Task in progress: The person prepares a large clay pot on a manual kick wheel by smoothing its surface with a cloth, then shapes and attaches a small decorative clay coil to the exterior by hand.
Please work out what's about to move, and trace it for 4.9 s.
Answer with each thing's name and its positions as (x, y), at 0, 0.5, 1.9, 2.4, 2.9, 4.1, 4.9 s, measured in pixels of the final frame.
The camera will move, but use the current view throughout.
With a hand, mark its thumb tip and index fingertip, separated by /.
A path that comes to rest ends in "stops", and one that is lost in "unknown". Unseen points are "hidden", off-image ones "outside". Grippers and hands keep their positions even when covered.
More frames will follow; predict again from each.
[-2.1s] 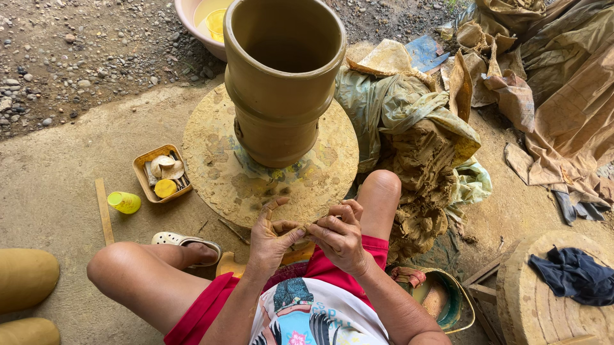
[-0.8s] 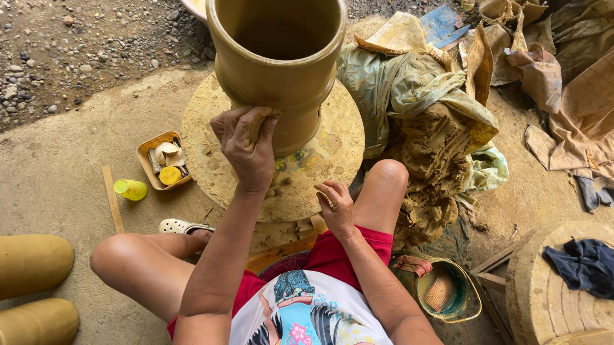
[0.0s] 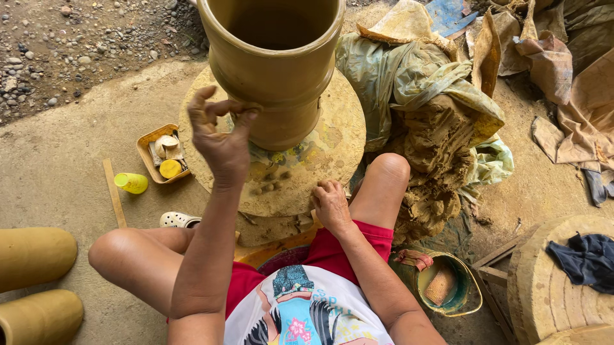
small clay coil: (249, 106) (263, 101) (264, 113) stops
small clay coil: (285, 175) (285, 175) (288, 173) (284, 217) (285, 224) (286, 224) (290, 220)
left hand: (257, 106)/(217, 86) (276, 102)/(240, 81) (235, 186)/(208, 172) (285, 219)/(273, 199) (291, 224)/(272, 194) stops
right hand: (314, 198)/(314, 191) (313, 199)/(313, 190) (292, 181)/(287, 173) (287, 228)/(282, 208) (290, 232)/(288, 220) (296, 235)/(295, 223) (296, 235)/(295, 221)

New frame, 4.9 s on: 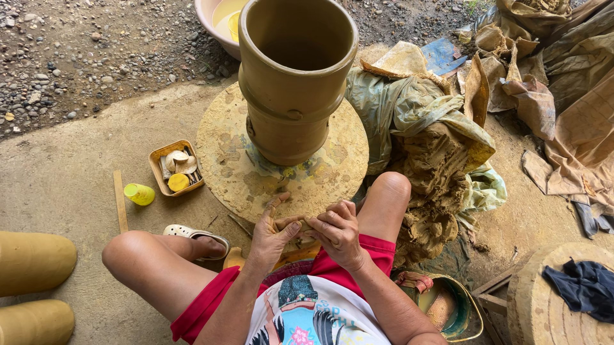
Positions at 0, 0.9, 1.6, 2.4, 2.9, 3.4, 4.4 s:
small clay coil: (301, 219) (317, 200) (315, 113) stops
small clay coil: hidden hidden hidden hidden (287, 199) (294, 204) (293, 234)
left hand: (300, 226)/(288, 197) (289, 223)/(283, 199) (280, 225)/(274, 204) (277, 226)/(271, 203) (255, 224)/(250, 206) (265, 228)/(261, 212) (293, 234)/(279, 208)
right hand: (308, 232)/(308, 218) (316, 201)/(313, 199) (315, 118)/(321, 110) (310, 113)/(335, 104) (328, 124)/(358, 115) (294, 208)/(296, 197) (294, 242)/(295, 229)

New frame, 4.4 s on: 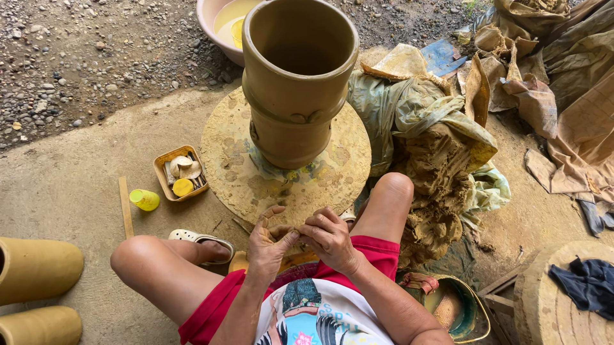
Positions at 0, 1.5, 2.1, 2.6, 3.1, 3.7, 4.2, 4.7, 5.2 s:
small clay coil: (297, 231) (305, 228) (306, 229) (312, 230) (314, 228) (321, 114) (313, 110) (317, 107) (309, 107)
left hand: (297, 233)/(283, 207) (303, 234)/(285, 201) (306, 233)/(286, 198) (309, 243)/(282, 200) (299, 239)/(285, 199) (283, 236)/(266, 206) (281, 237)/(266, 209) (279, 236)/(267, 211) (269, 228)/(259, 209)
right hand: (299, 239)/(300, 227) (308, 243)/(306, 221) (310, 240)/(310, 224) (315, 238)/(315, 224) (309, 242)/(309, 218) (320, 124)/(324, 117) (315, 113)/(317, 107) (312, 108)/(342, 95) (325, 144)/(337, 139)

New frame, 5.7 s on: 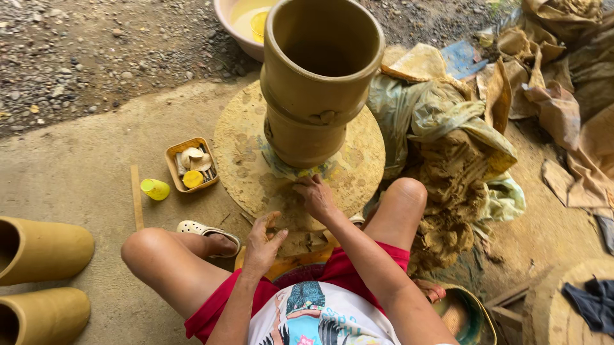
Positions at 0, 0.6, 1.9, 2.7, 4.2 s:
small clay lump: (298, 187) (283, 223) (224, 219) (256, 233) (259, 237)
left hand: (285, 230)/(277, 213) (288, 226)/(287, 217) (232, 216)/(230, 207) (266, 232)/(250, 212) (270, 237)/(250, 211)
right hand: (307, 193)/(295, 184) (304, 226)/(305, 204) (459, 297)/(460, 294) (317, 156)/(340, 125) (323, 112)/(379, 97)

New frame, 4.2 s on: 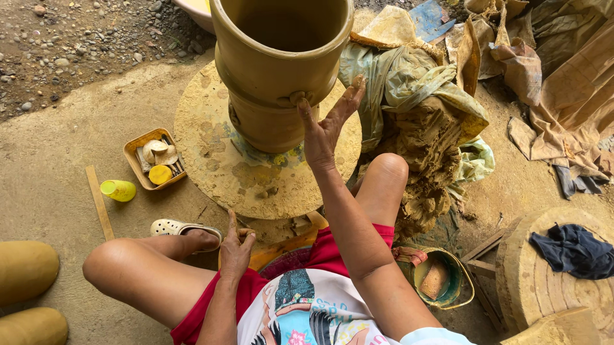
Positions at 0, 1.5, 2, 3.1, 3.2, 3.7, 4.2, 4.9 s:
right hand: (298, 101)/(357, 79) (294, 112)/(372, 71) (303, 109)/(369, 73) (305, 124)/(329, 107) (293, 129)/(320, 102) (287, 130)/(320, 100) (284, 134)/(315, 103) (282, 128)/(306, 97)

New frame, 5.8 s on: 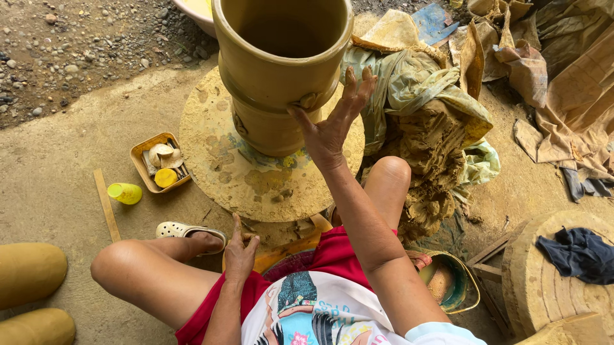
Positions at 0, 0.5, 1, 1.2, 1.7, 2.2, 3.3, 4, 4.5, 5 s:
left hand: (257, 238)/(231, 213) (257, 236)/(230, 212) (256, 237)/(230, 212) (256, 237)/(230, 212) (256, 236)/(231, 211) (256, 237)/(231, 213) (254, 235)/(228, 209) (253, 236)/(229, 212) (254, 236)/(228, 212) (248, 229)/(247, 221)
right hand: (287, 109)/(351, 73) (300, 98)/(362, 62) (286, 125)/(320, 89) (278, 128)/(305, 94) (299, 120)/(344, 95) (289, 108)/(348, 72) (302, 109)/(343, 91) (327, 117)/(337, 114) (306, 126)/(313, 105) (299, 177)/(299, 171)

